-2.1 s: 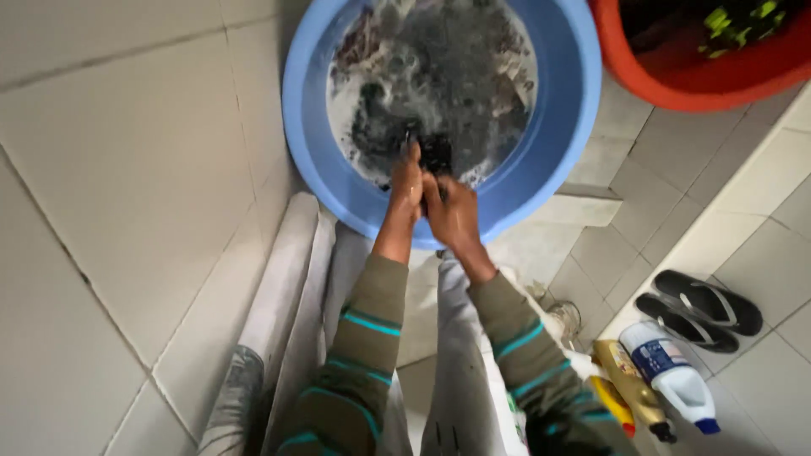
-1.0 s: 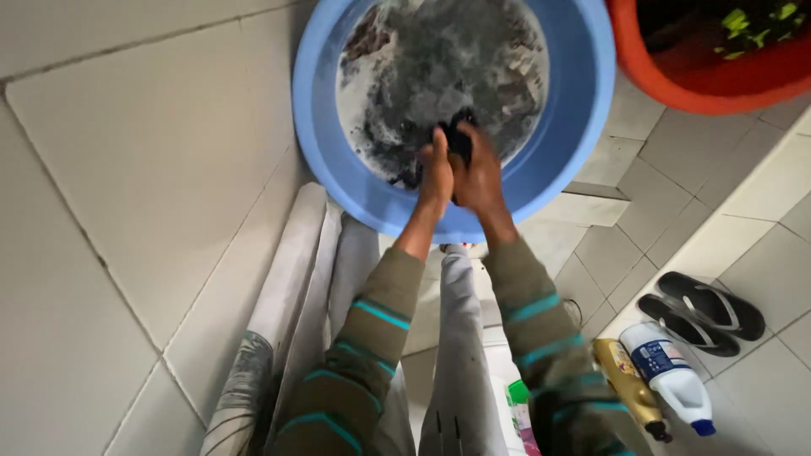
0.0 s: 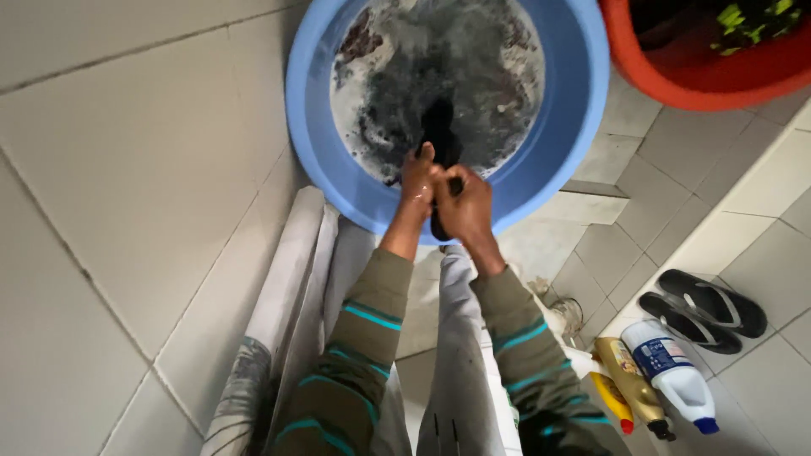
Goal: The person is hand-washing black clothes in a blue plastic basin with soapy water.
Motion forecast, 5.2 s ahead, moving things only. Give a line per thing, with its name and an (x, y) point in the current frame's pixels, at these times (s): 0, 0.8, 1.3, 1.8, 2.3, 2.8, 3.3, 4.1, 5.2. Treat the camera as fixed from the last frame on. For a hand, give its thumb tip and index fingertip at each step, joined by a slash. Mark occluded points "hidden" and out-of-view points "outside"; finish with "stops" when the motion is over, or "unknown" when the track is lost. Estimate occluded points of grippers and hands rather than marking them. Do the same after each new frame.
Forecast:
wet black garment: (440, 149) (434, 169) (444, 158) (489, 116) (357, 124) (411, 9) (413, 4) (453, 139) (457, 192)
left hand: (425, 142)/(421, 150) (429, 138)/(436, 152) (412, 133)/(428, 136) (368, 137)/(375, 135) (337, 134)/(340, 131) (370, 121)/(377, 124) (428, 124)/(416, 122) (436, 133)/(430, 133) (446, 167)/(452, 182)
right hand: (433, 172)/(448, 180) (425, 196)/(429, 187) (453, 174)/(454, 144) (488, 174)/(493, 167) (350, 123)/(347, 128) (471, 45)/(471, 10) (476, 43)/(483, 6) (448, 164)/(458, 162) (467, 164)/(472, 186)

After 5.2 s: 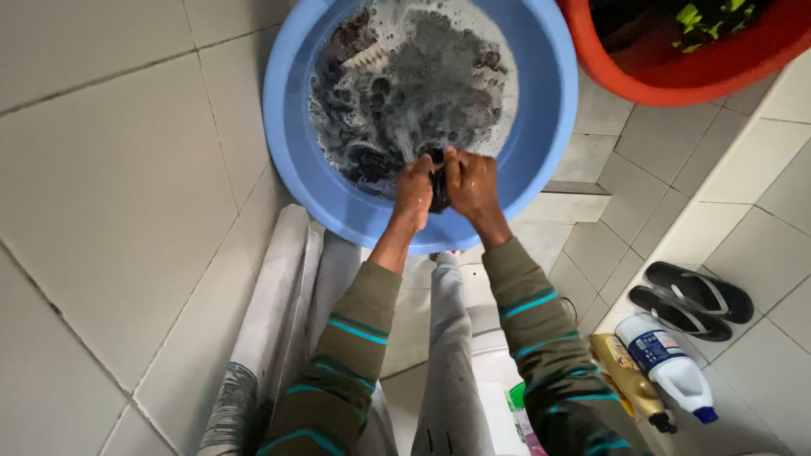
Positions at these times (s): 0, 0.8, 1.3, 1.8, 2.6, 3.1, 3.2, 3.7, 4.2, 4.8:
wet black garment: (437, 180) (452, 177) (470, 207) (421, 204) (425, 83) (402, 112) (403, 113) (412, 131) (424, 141) (420, 140)
left hand: (425, 157)/(433, 172) (454, 224)/(457, 219) (442, 311)/(427, 284) (253, 281)/(241, 252) (384, 150)/(383, 145) (397, 194)/(397, 188) (382, 165)/(390, 165) (411, 161)/(426, 161) (416, 164)/(425, 170) (428, 159)/(422, 174)
right hand: (444, 150)/(450, 172) (474, 237)/(480, 214) (552, 176)/(548, 171) (677, 197)/(623, 151) (451, 139)/(457, 136) (409, 181)/(414, 157) (408, 185)/(413, 161) (418, 155)/(426, 138) (426, 146)/(434, 127) (424, 151)/(431, 144)

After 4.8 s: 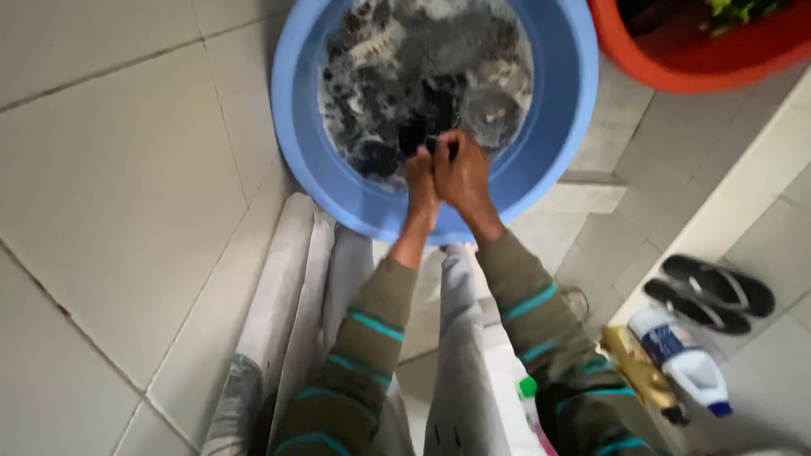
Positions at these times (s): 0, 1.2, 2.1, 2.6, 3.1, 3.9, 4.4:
wet black garment: (433, 133) (443, 159) (449, 180) (439, 135) (465, 107) (412, 148) (434, 162)
left hand: (440, 153)/(433, 169) (425, 143)/(443, 155) (433, 134)/(435, 132) (417, 142)/(425, 151) (449, 160)/(428, 128) (381, 165)/(390, 175) (417, 153)/(419, 171)
right hand: (438, 144)/(445, 137) (441, 182)/(451, 159) (426, 218)/(429, 180) (427, 159)/(434, 156) (507, 125)/(499, 112) (398, 184)/(393, 198) (431, 174)/(436, 168)

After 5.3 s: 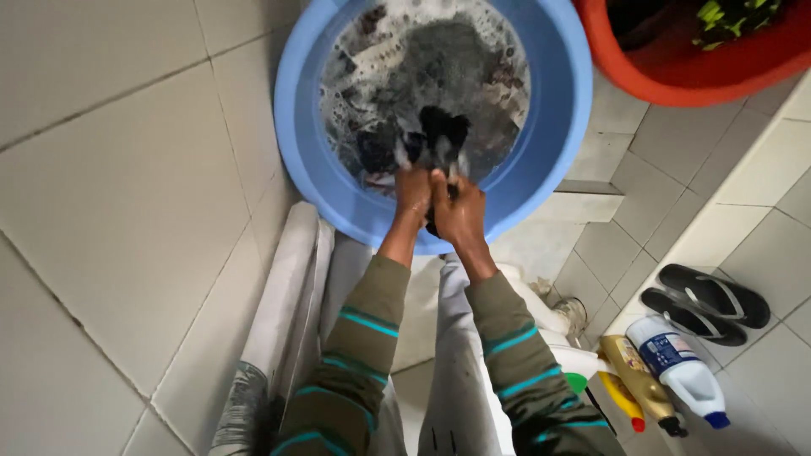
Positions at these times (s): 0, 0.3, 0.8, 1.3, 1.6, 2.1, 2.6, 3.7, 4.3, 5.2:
wet black garment: (441, 142) (442, 149) (460, 204) (463, 162) (478, 131) (445, 141) (463, 131) (434, 155) (445, 161) (414, 131)
left hand: (426, 153)/(428, 156) (435, 168)/(431, 170) (437, 166)/(432, 179) (452, 191)/(441, 174) (438, 159)/(441, 150) (429, 187)/(439, 179) (424, 205)/(417, 196) (441, 227)/(449, 219) (440, 167)/(450, 168) (347, 143)/(311, 127)
right hand: (431, 174)/(443, 184) (437, 159)/(462, 128) (436, 187)/(436, 186) (490, 159)/(493, 146) (498, 179)/(495, 179) (465, 165)/(461, 180) (485, 142)/(483, 119) (458, 139)/(451, 127) (457, 189)/(473, 192) (570, 133)/(564, 126)

